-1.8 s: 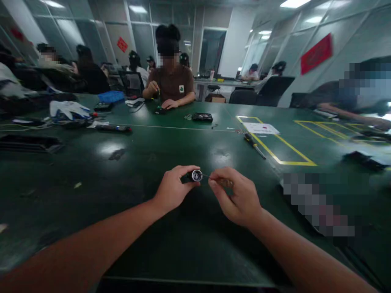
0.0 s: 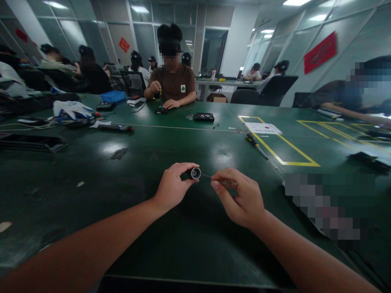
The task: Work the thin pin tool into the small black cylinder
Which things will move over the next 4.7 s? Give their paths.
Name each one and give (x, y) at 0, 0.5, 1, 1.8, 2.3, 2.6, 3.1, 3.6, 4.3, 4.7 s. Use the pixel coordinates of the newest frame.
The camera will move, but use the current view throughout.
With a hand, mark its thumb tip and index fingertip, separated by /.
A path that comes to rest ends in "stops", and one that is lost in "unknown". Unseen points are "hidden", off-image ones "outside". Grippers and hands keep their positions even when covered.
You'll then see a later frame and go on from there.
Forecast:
thin pin tool with amber handle: (218, 181) (211, 194) (211, 186) (212, 184) (210, 188) (216, 172) (219, 171) (219, 180) (217, 177) (211, 185)
right hand: (214, 182)/(211, 182) (206, 195)/(200, 194) (208, 188)/(203, 186) (208, 187)/(202, 186) (205, 189)/(198, 186) (212, 172)/(209, 171) (217, 167)/(215, 169) (215, 179)/(211, 179) (212, 177)/(208, 178) (206, 186)/(200, 185)

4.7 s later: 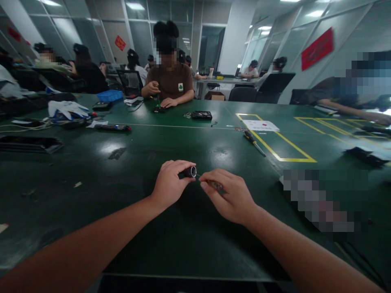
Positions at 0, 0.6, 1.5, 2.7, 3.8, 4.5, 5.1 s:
thin pin tool with amber handle: (209, 182) (214, 168) (214, 168) (215, 167) (212, 173) stops
right hand: (203, 184)/(198, 183) (213, 166)/(209, 167) (213, 164)/(210, 165) (213, 164)/(211, 165) (208, 174)/(203, 175) (210, 173)/(206, 174) (208, 172)/(204, 172)

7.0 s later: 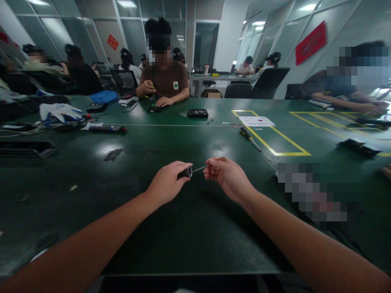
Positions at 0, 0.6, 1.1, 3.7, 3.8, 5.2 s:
thin pin tool with amber handle: (209, 165) (207, 171) (209, 166) (214, 161) (215, 159) (218, 169)
small black cylinder with silver rim: (186, 173) (183, 172) (177, 170) hidden hidden hidden
left hand: (186, 177)/(194, 165) (186, 177)/(190, 166) (176, 174)/(182, 165) unknown
right hand: (208, 159)/(207, 162) (200, 173)/(197, 173) (206, 166)/(203, 166) (209, 162)/(207, 162) (212, 160)/(209, 159) (214, 168)/(215, 171)

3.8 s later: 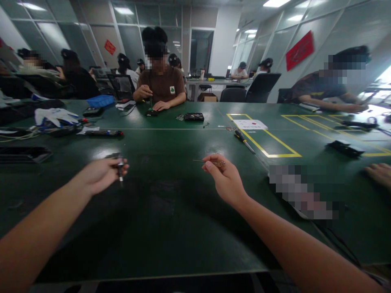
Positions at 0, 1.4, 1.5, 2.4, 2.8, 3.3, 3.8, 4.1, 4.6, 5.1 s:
thin pin tool with amber handle: (209, 162) (212, 171) (212, 172) (207, 165) (208, 164) (207, 167) (207, 165) stops
small black cylinder with silver rim: hidden (190, 174) (189, 174) (185, 170) stops
right hand: (206, 163)/(203, 162) (208, 171)/(208, 174) (208, 170)/(208, 174) (207, 160)/(205, 162) (213, 157)/(211, 160) (205, 164)/(204, 166) (210, 157)/(209, 162) (212, 158)/(210, 160) (207, 161)/(205, 163) (212, 156)/(210, 159)

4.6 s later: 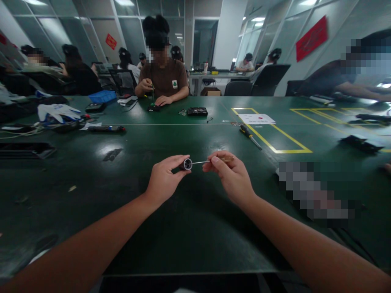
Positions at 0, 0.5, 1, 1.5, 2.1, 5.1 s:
thin pin tool with amber handle: (211, 161) (211, 159) (209, 160) (211, 160) (219, 155) (220, 154)
small black cylinder with silver rim: (186, 164) (186, 164) (186, 165) (186, 164) (184, 173) hidden
left hand: (188, 170)/(191, 157) (188, 170)/(191, 157) (188, 170)/(191, 156) (187, 170)/(190, 157) (184, 177)/(190, 167) unknown
right hand: (211, 157)/(209, 158) (217, 151)/(215, 155) (213, 153)/(212, 156) (217, 152)/(216, 155) (222, 149)/(222, 152) (224, 147)/(222, 151)

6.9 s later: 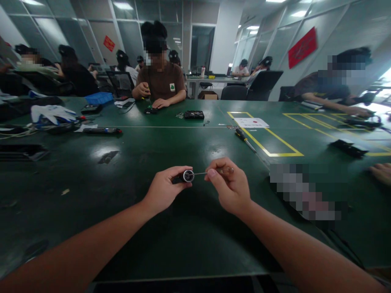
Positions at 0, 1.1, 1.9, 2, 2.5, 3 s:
thin pin tool with amber handle: (211, 172) (207, 175) (204, 179) (204, 179) (202, 176) (203, 165)
small black cylinder with silver rim: (187, 176) (184, 175) (183, 175) (183, 175) (180, 173) (179, 173)
left hand: (190, 185)/(192, 170) (187, 182)/(190, 169) (187, 181)/(187, 169) (186, 180)/(187, 169) (183, 179)/(184, 168) (183, 181)/(184, 168)
right hand: (209, 170)/(208, 173) (204, 175)/(204, 179) (199, 180)/(199, 182) (198, 181)/(198, 183) (197, 179)/(195, 181) (203, 161)/(202, 165)

